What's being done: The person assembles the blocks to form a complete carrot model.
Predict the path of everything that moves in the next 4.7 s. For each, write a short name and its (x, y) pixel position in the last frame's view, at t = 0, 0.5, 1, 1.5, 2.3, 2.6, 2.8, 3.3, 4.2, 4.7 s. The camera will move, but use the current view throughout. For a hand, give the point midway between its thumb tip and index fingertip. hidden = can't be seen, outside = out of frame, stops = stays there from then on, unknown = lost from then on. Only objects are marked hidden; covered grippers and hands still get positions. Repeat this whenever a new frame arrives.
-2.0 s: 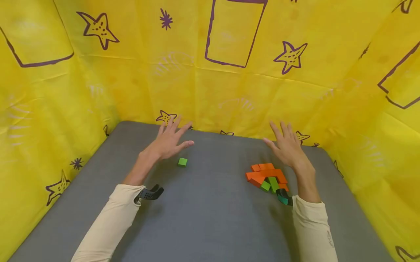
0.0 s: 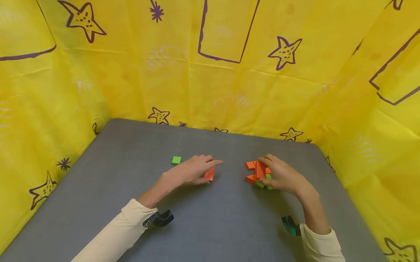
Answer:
orange rectangular block: (209, 174) (202, 189) (202, 193) (203, 193) (203, 194) (203, 194) (203, 194) (203, 194) (203, 194) (204, 189)
orange rectangular block: (260, 170) (221, 192) (212, 194) (211, 193) (212, 193) (212, 193) (212, 193) (212, 193) (212, 193) (212, 188)
orange rectangular block: (263, 170) (263, 170) (263, 170) (263, 170) (262, 171) (261, 171) (261, 170) (262, 170) (220, 192) (220, 189)
left hand: (215, 174) (205, 190) (203, 192) (203, 191) (204, 201) (204, 207) (204, 205) (203, 205) (203, 203) (204, 199)
right hand: (257, 173) (216, 196) (204, 198) (204, 197) (248, 166) (261, 172) (257, 173) (263, 173) (216, 196) (216, 194)

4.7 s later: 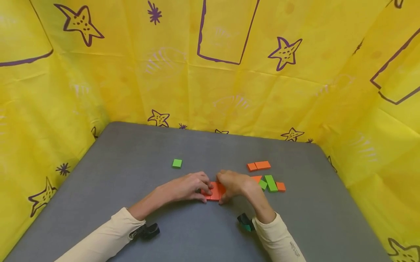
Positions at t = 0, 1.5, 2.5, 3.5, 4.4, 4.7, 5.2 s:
small orange square block: (252, 166) (242, 168) (232, 177) (210, 205) stops
right hand: (218, 197) (240, 174) (230, 181) (212, 204) (210, 203) (216, 195) (273, 183)

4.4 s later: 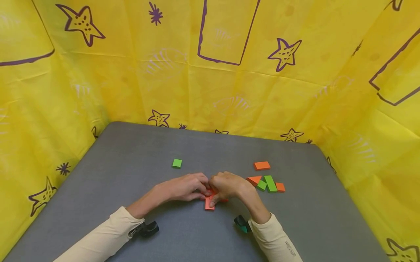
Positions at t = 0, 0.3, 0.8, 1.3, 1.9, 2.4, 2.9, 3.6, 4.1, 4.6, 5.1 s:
small orange square block: (280, 187) (280, 187) (280, 187) (280, 186) (284, 184) (268, 181) (221, 204) stops
left hand: (204, 201) (206, 202) (207, 202) (207, 202) (206, 203) (207, 203) (207, 204) (208, 204) (207, 204) (209, 202) (215, 199)
right hand: (210, 202) (216, 195) (272, 183) (284, 189) (284, 189) (266, 187) (222, 209) (217, 209) (227, 180) (265, 172) (273, 173)

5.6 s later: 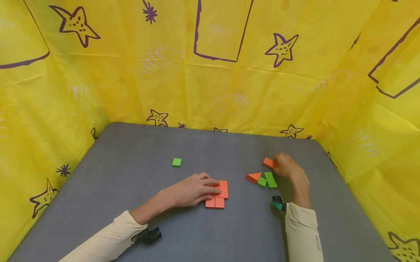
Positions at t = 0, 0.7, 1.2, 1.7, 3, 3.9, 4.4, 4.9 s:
orange rectangular block: (270, 164) (253, 175) (214, 212) (214, 215) (210, 213) stops
orange triangular block: (255, 177) (255, 177) (255, 177) (255, 177) hidden (249, 177) (236, 192) (211, 222)
right hand: (274, 169) (256, 178) (222, 211) (216, 215) (228, 194) (250, 182) (237, 196) (214, 227)

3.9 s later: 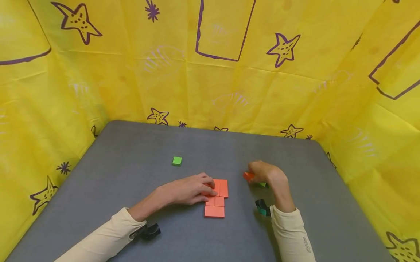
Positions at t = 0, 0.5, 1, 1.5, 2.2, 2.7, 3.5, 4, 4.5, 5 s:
orange triangular block: (249, 176) (237, 191) (212, 220) (211, 220) (211, 219) (215, 220) stops
green rectangular block: (271, 180) (271, 180) (271, 180) (271, 180) (271, 180) (269, 177) (263, 164) (220, 167) (215, 174) (214, 175)
right hand: (250, 181) (238, 195) (215, 226) (213, 228) (212, 222) (268, 186) (263, 167) (222, 169) (213, 175) (214, 176)

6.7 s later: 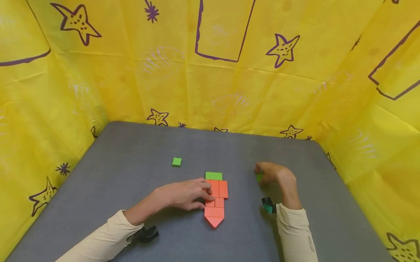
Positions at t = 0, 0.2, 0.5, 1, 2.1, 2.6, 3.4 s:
small green square block: (260, 177) (257, 174) (245, 168) (232, 169) (224, 171) hidden hidden
left hand: (207, 207) (207, 207) (206, 207) (207, 207) (207, 208) (207, 207) (179, 167)
right hand: (258, 182) (255, 179) (243, 171) (233, 171) (220, 174) (223, 181) (222, 184)

